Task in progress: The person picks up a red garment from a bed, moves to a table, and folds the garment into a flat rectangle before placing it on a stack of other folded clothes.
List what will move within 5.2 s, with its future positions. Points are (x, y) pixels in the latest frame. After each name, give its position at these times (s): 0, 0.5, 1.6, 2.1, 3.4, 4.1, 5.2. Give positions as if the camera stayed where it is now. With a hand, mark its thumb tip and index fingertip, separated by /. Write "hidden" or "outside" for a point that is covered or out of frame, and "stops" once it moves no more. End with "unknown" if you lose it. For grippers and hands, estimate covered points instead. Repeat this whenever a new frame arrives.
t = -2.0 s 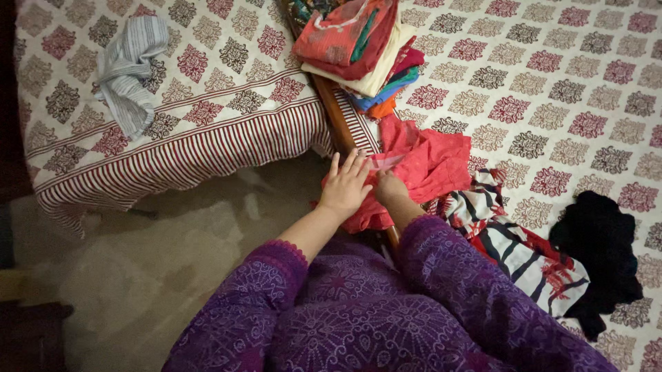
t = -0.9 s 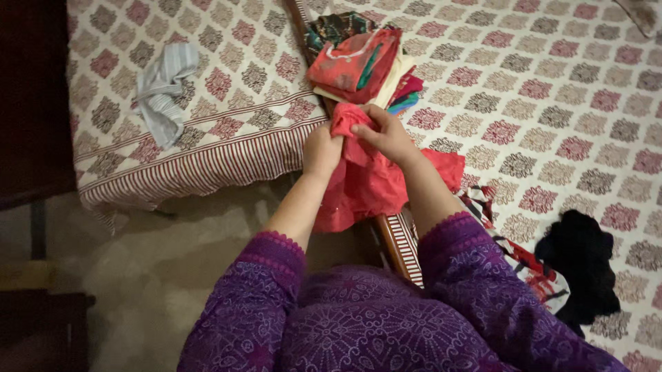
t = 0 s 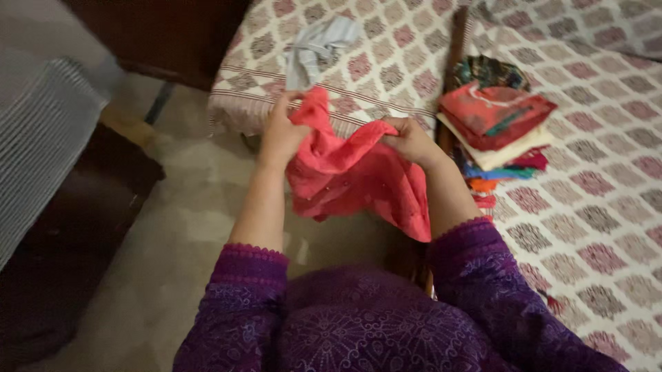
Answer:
red dotted garment: (350, 170) (279, 174) (65, 276) outside hidden outside outside
left hand: (306, 125)/(301, 94) (258, 166)/(261, 151) outside outside unknown
right hand: (379, 141)/(371, 134) (277, 147)/(265, 144) (113, 273)/(88, 259) outside unknown

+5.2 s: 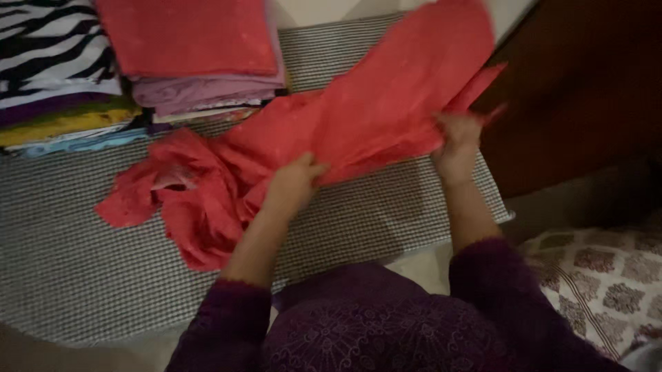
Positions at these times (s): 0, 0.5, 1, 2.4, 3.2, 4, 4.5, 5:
red dotted garment: (305, 134) (306, 158) (296, 165) (294, 167) (321, 178) (335, 165) (340, 167) (360, 148)
left hand: (312, 183)/(324, 167) (377, 212)/(384, 188) (389, 220)/(389, 213) (365, 231)/(367, 225) (327, 117)/(327, 110) (319, 70)/(322, 69) (364, 101)/(359, 87) (398, 33)/(405, 24)
right hand: (430, 129)/(434, 115) (434, 193)/(430, 183) (458, 162)/(461, 159) (462, 163)/(461, 156) (434, 125)/(441, 110) (427, 113)/(433, 103) (421, 131)/(420, 116) (461, 99)/(466, 99)

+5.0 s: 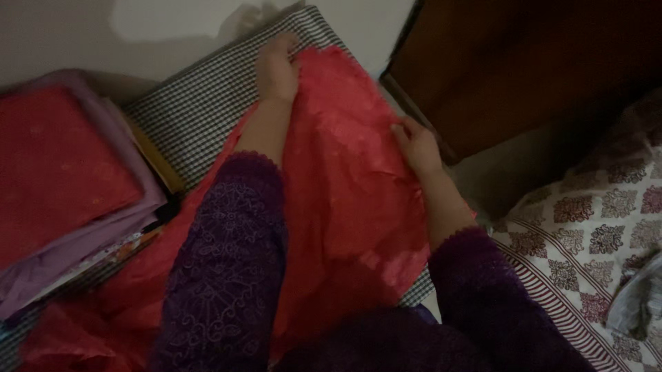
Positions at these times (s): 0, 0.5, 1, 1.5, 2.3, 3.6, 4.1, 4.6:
red dotted garment: (300, 212) (259, 207) (244, 243) (238, 245) (246, 256) (219, 293) (254, 252) (197, 346)
left hand: (297, 61)/(301, 46) (375, 163)/(381, 151) (403, 268)/(393, 246) (420, 265)/(412, 256) (232, 323)/(232, 317) outside (75, 303)/(83, 294) outside
right hand: (397, 122)/(402, 118) (409, 188)/(405, 149) (420, 198)/(426, 154) (440, 193)/(442, 164) (282, 273)/(272, 254) (137, 350)/(151, 320) outside outside

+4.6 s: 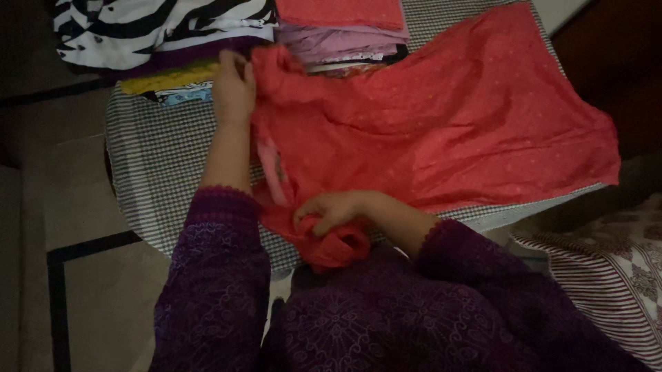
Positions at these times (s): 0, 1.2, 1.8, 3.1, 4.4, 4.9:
red dotted garment: (424, 134) (429, 130) (412, 128) (408, 129) (404, 123) (399, 123)
left hand: (249, 64)/(240, 60) (290, 95)/(283, 96) (224, 57)/(199, 38) (264, 154)/(264, 155) (215, 191)/(219, 178) (217, 188)/(223, 180)
right hand: (316, 235)/(296, 231) (322, 178)/(322, 174) (305, 184)/(296, 176) (386, 183)/(379, 183) (362, 175)/(353, 163) (382, 174)/(373, 161)

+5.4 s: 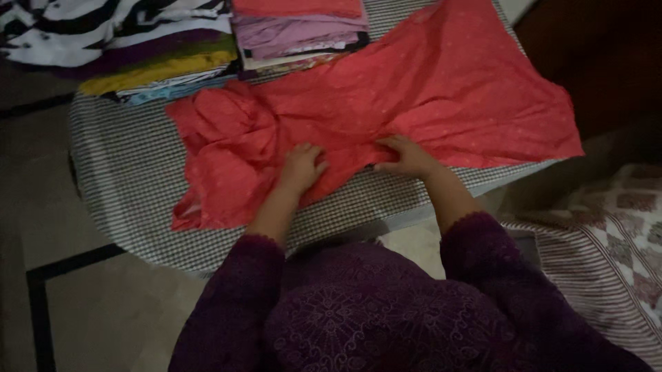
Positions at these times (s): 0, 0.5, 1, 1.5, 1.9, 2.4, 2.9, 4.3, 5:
red dotted garment: (372, 112) (373, 118) (367, 123) (359, 132) (364, 120) (357, 121) (339, 131) (341, 135) (345, 131)
left hand: (325, 163)/(321, 152) (387, 169)/(384, 148) (421, 170)/(419, 160) (410, 194)/(406, 186) (401, 150)/(391, 144) (443, 157)/(449, 142) (451, 145)/(448, 134) (442, 136)/(437, 134) (442, 135)/(439, 134)
right hand: (378, 172)/(378, 142) (440, 179)/(440, 161) (468, 172)/(453, 157) (491, 165)/(483, 166) (483, 134)/(482, 129) (497, 153)/(490, 128) (545, 111)/(534, 100) (570, 103)/(576, 93) (518, 120)/(508, 105)

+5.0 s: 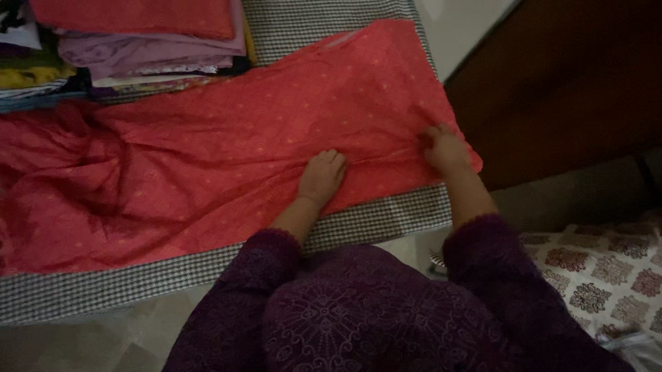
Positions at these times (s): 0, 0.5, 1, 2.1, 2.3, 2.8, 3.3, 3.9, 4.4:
red dotted garment: (238, 155) (234, 157) (237, 155) (254, 146) (255, 153) (257, 159) (246, 156) (250, 156) (234, 162)
left hand: (343, 165)/(341, 163) (342, 163)/(338, 159) (346, 174)/(345, 159) (253, 194)/(258, 181) (196, 211)/(200, 204) (171, 242)/(163, 228) (145, 208)/(147, 196) (179, 247)/(172, 216) (125, 246)/(124, 234)
right hand: (432, 149)/(423, 131) (434, 153)/(428, 136) (413, 145)/(412, 129) (308, 181)/(300, 165) (288, 177)/(281, 166) (300, 182)/(297, 173) (300, 178)/(297, 156) (234, 218)/(244, 183) (209, 205)/(210, 178)

